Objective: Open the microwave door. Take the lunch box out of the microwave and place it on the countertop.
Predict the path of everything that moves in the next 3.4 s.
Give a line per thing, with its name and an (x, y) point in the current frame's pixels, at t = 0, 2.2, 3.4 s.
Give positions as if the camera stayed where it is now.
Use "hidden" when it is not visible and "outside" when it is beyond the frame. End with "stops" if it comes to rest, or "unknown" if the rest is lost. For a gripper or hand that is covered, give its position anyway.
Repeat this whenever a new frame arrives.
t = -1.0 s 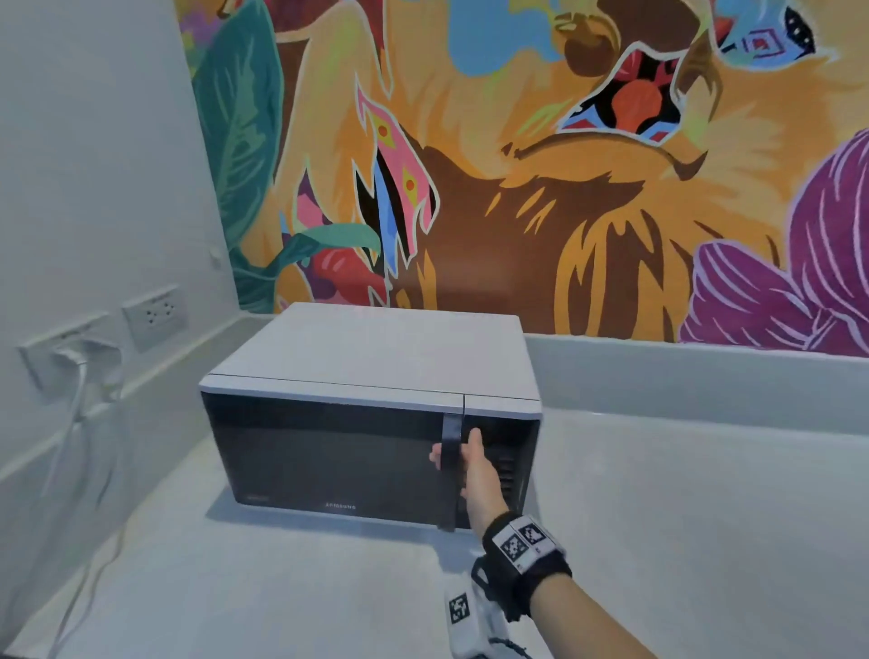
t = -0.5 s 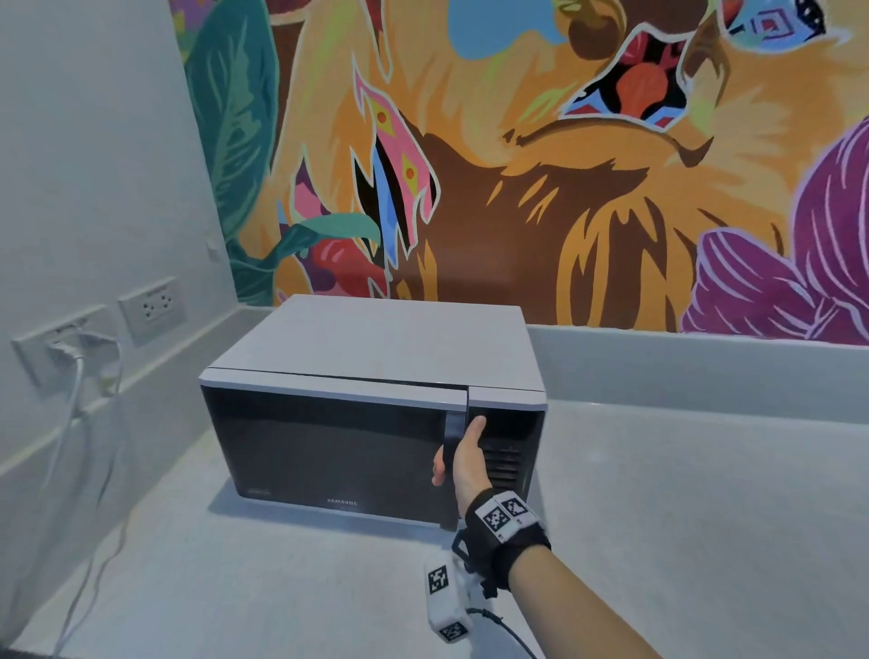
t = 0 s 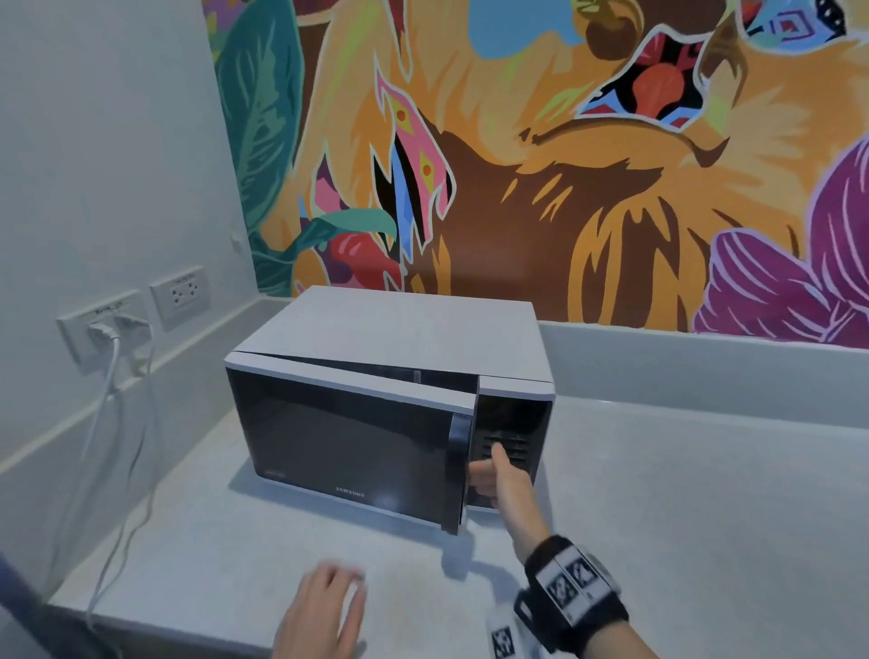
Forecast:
clear lidded lunch box: hidden (374, 418) (616, 504)

